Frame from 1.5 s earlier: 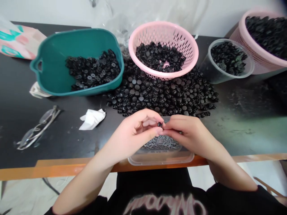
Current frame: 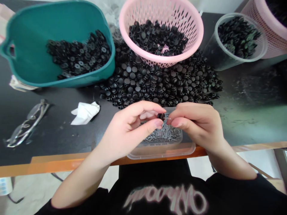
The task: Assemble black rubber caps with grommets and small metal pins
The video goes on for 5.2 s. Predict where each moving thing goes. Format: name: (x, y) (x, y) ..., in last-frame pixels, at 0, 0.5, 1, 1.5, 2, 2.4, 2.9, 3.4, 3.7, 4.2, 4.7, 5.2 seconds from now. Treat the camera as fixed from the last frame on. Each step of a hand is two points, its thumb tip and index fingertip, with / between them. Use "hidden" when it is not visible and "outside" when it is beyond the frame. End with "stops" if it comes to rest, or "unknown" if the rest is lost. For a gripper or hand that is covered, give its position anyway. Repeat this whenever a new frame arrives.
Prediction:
small black grommet insert: (161, 117) (159, 117) (158, 118) (156, 119) (156, 121) (159, 122) (161, 121) (162, 120) (162, 120) (164, 123) stops
black round cap: hidden (174, 122) (169, 118) (169, 113) (169, 116) (168, 119) (166, 118) (168, 121) (169, 122) (171, 124) (167, 123) (167, 125)
left hand: (163, 121)/(167, 114) (159, 122)/(165, 115) (157, 124)/(163, 116) (157, 124)/(165, 118) (155, 122)/(172, 120) (162, 126)/(164, 120) (161, 123)/(165, 117) (162, 124)/(170, 116) (163, 125)/(171, 113) (163, 127)/(171, 120) (161, 124)/(171, 119) (164, 126)/(173, 123)
right hand: (168, 124)/(165, 131) (168, 131)/(174, 121) (170, 124)/(167, 114) (169, 117)/(177, 115) (172, 118)/(171, 113) (169, 121)/(167, 114) (167, 120)/(165, 112) (161, 127)/(156, 111) (167, 126)/(167, 109) (172, 125)/(177, 120) (168, 124)/(178, 122) (167, 131)/(174, 121)

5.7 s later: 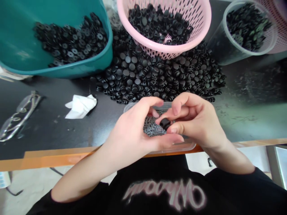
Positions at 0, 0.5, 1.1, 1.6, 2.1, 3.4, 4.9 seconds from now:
small black grommet insert: (165, 124) (166, 132) hidden hidden hidden hidden hidden
black round cap: (165, 123) (166, 131) hidden hidden hidden hidden hidden
small black grommet insert: hidden hidden hidden hidden hidden (152, 101) (161, 110)
left hand: (187, 141)/(166, 113) (193, 147)/(150, 139) (135, 86)/(131, 102) (78, 49)/(80, 53) (97, 56)/(94, 56) (159, 107)/(164, 96) (159, 114)/(178, 111)
right hand: (164, 134)/(180, 116) (162, 148)/(182, 136) (161, 101)/(159, 96) (153, 35)/(152, 26) (157, 37)/(158, 39) (176, 102)/(177, 103) (166, 113)/(174, 112)

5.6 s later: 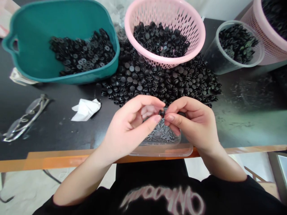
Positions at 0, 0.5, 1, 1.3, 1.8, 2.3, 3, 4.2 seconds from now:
small black grommet insert: (161, 113) (164, 117) (166, 118) (163, 114) (156, 111) (158, 112) (160, 114) (163, 119)
black round cap: hidden hidden hidden hidden hidden hidden (173, 114) (170, 119)
small metal spring pin: hidden hidden (171, 119) (168, 114) (161, 110) (163, 112) (165, 113) hidden
left hand: (160, 116)/(171, 109) (162, 119)/(167, 118) (167, 121)/(169, 119) (164, 118)/(165, 114) (158, 115)/(159, 112) (158, 115)/(160, 112) (159, 120)/(167, 112) (163, 123)/(171, 116)
right hand: (162, 117)/(169, 119) (163, 123)/(172, 120) (176, 109)/(170, 126) (172, 116)/(176, 111) (165, 115)/(185, 138) (190, 113)/(211, 138) (169, 126)/(172, 108) (172, 122)/(173, 112)

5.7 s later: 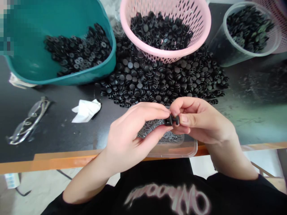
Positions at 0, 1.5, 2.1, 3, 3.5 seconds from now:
small black grommet insert: (169, 121) (170, 122) (169, 120) (163, 126) (162, 112)
black round cap: (176, 121) (176, 123) (172, 120) (164, 124) (163, 111)
left hand: (168, 128)/(174, 121) (168, 126)/(177, 128) (165, 124)/(174, 124) (177, 135)/(179, 111) (167, 128)/(161, 88)
right hand: (177, 119)/(181, 119) (176, 122)/(182, 124) (170, 122)/(175, 118) (162, 129)/(158, 135) (162, 113)/(155, 116)

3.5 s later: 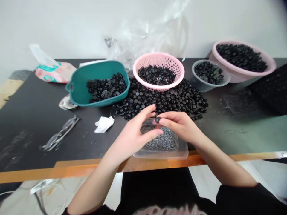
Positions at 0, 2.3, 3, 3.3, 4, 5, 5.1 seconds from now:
black round cap: hidden (168, 67) (167, 118) (168, 115) (174, 116) stops
left hand: (160, 130)/(156, 106) (161, 134)/(160, 139) (159, 122)/(159, 122) (157, 123)/(160, 121) (156, 124)/(159, 114) (156, 125)/(161, 114) (157, 126)/(161, 115)
right hand: (157, 120)/(154, 124) (168, 69)/(167, 66) (157, 120)/(160, 124) (156, 119)/(160, 124) (160, 120)/(161, 122) (159, 122)/(158, 121) (159, 122)/(159, 119)

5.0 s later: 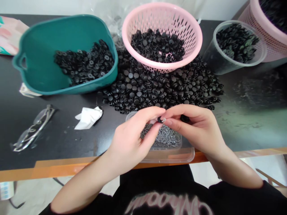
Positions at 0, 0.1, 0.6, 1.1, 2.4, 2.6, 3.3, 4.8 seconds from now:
small black grommet insert: (160, 119) (160, 119) (161, 123) (162, 122) (154, 120) (156, 122) (157, 121) (164, 129)
black round cap: (185, 118) (186, 118) (184, 118) (185, 117) (167, 119) (168, 117) (165, 121) (169, 128)
left hand: (157, 125)/(166, 112) (159, 127)/(167, 114) (161, 126)/(173, 122) (161, 125)/(170, 119) (153, 122)/(165, 119) (154, 123)/(166, 119) (156, 125)/(169, 119) (164, 132)/(172, 126)
right hand: (162, 122)/(161, 123) (162, 122)/(162, 121) (162, 122)/(162, 120) (162, 121)/(164, 119) (164, 127)/(164, 116) (166, 122)/(160, 112) (167, 120)/(169, 120) (171, 131)/(169, 122)

